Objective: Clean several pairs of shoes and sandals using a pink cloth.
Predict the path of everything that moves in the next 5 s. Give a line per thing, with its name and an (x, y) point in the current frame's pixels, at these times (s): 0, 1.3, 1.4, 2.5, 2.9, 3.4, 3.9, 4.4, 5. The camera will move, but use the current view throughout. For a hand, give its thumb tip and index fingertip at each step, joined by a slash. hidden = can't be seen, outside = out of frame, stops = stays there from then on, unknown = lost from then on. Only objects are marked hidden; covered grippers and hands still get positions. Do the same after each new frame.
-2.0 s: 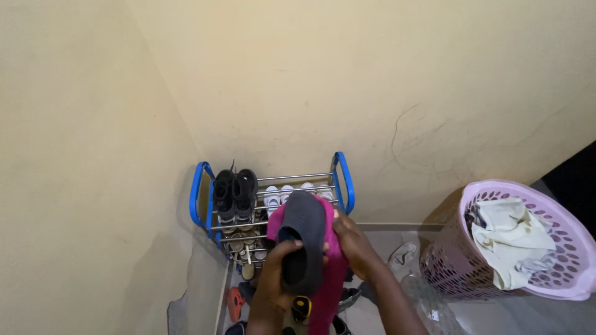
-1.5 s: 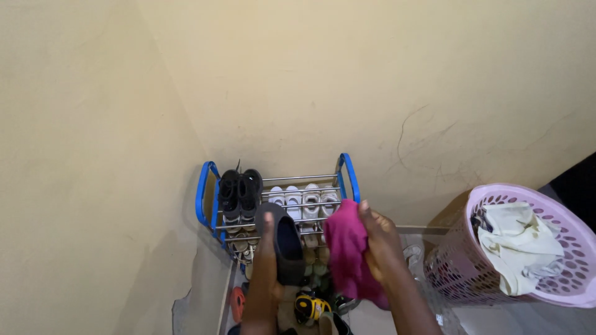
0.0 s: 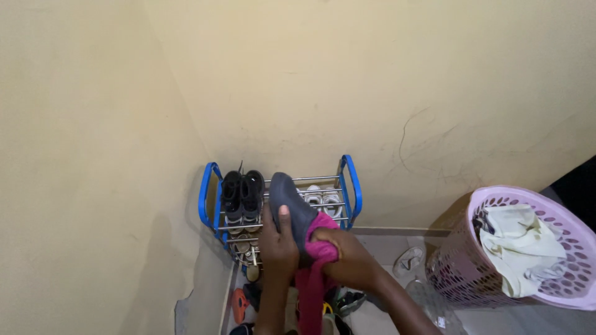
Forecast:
dark grey slip-on shoe: (294, 216) (318, 229) (319, 227) (311, 268) (306, 253) (294, 245) (300, 249) (301, 255) (301, 260)
pink cloth: (317, 256) (357, 264) (355, 264) (311, 216) (335, 244) (331, 238) (330, 234) (333, 238) (325, 235)
left hand: (279, 210)/(270, 199) (270, 218)/(269, 205) (271, 218)/(273, 205) (289, 243)/(305, 245) (276, 236)/(301, 237) (266, 232)/(303, 230) (268, 236)/(299, 234) (271, 243)/(298, 236) (280, 243)/(305, 245)
right hand: (325, 268)/(316, 252) (356, 209)/(348, 228) (358, 206)/(349, 225) (304, 218)/(309, 208) (323, 208)/(324, 209) (325, 224)/(333, 231) (324, 229)/(332, 229) (321, 238)/(324, 231) (317, 229)/(330, 228)

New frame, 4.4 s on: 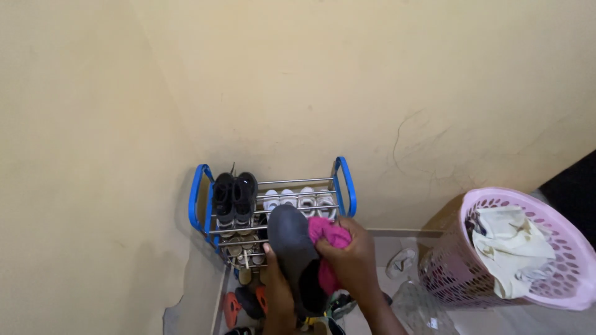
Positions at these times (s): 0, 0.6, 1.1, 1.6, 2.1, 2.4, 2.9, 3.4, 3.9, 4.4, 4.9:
dark grey slip-on shoe: (296, 259) (297, 264) (305, 267) (306, 280) (296, 277) (293, 269) (286, 267) (285, 259) (287, 267) (287, 237) (294, 248)
pink cloth: (329, 242) (320, 239) (304, 228) (330, 250) (313, 228) (306, 225) (300, 226) (313, 235) (300, 236) (304, 236) (308, 227)
left hand: (266, 247)/(294, 239) (275, 248)/(301, 248) (305, 254)/(302, 251) (288, 264)/(300, 261) (275, 257)/(293, 248) (288, 262)/(295, 249) (282, 250)/(291, 237) (263, 238)/(292, 237) (264, 237)/(290, 252) (264, 216)/(297, 212) (276, 228)/(299, 227)
right hand: (317, 242)/(319, 235) (312, 233)/(325, 232) (297, 228)/(304, 215) (320, 227)/(319, 222) (307, 232)/(314, 215) (300, 227)/(313, 218) (294, 239)/(292, 221) (294, 248)/(306, 229) (292, 236)/(294, 209) (297, 244)/(308, 209) (301, 234)/(313, 219)

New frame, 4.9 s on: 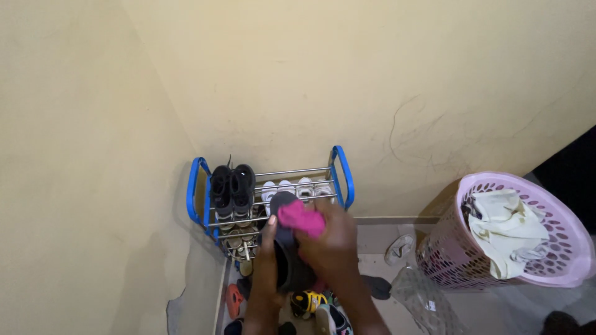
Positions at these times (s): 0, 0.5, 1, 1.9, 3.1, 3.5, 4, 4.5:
dark grey slip-on shoe: (289, 242) (295, 240) (275, 238) (282, 239) (270, 228) (265, 244) (288, 251) (293, 243)
pink cloth: (303, 221) (306, 198) (307, 268) (340, 242) (321, 299) (347, 281) (346, 233) (362, 255)
left hand: (270, 222)/(293, 221) (276, 216)/(280, 218) (245, 223)/(254, 219) (254, 217)/(287, 216) (280, 231)/(266, 223) (245, 226)/(271, 232) (267, 229)/(296, 238) (298, 236)/(276, 233)
right hand: (295, 228)/(308, 213) (302, 204)/(303, 186) (296, 269)/(300, 246) (332, 239)/(337, 208) (299, 287)/(291, 265) (345, 254)/(336, 243) (336, 241)/(336, 221) (318, 257)/(319, 253)

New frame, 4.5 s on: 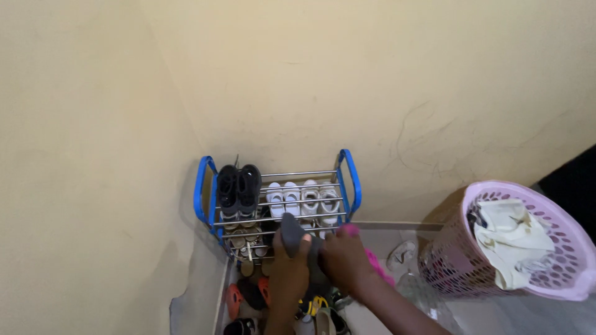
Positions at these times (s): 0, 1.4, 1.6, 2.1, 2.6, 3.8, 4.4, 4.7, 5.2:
dark grey slip-on shoe: (300, 244) (320, 251) (313, 268) (313, 264) (294, 245) (292, 229) (283, 212) (281, 201) (285, 196)
pink cloth: (369, 259) (357, 235) (314, 219) (342, 265) (323, 260) (312, 259) (300, 252) (303, 251) (302, 244)
left hand: (306, 237)/(283, 233) (308, 240)/(311, 229) (299, 245)/(298, 235) (297, 255)/(301, 245) (314, 268)/(284, 239) (300, 256)/(284, 251) (283, 234)/(276, 231) (281, 221)/(274, 218) (284, 213)/(278, 212)
right hand: (324, 258)/(326, 254) (347, 204)/(351, 189) (307, 230)/(313, 206) (328, 218)/(329, 226) (306, 238)/(319, 220) (303, 249)/(316, 236) (290, 229)/(301, 228) (291, 222)/(300, 228) (289, 215)/(297, 212)

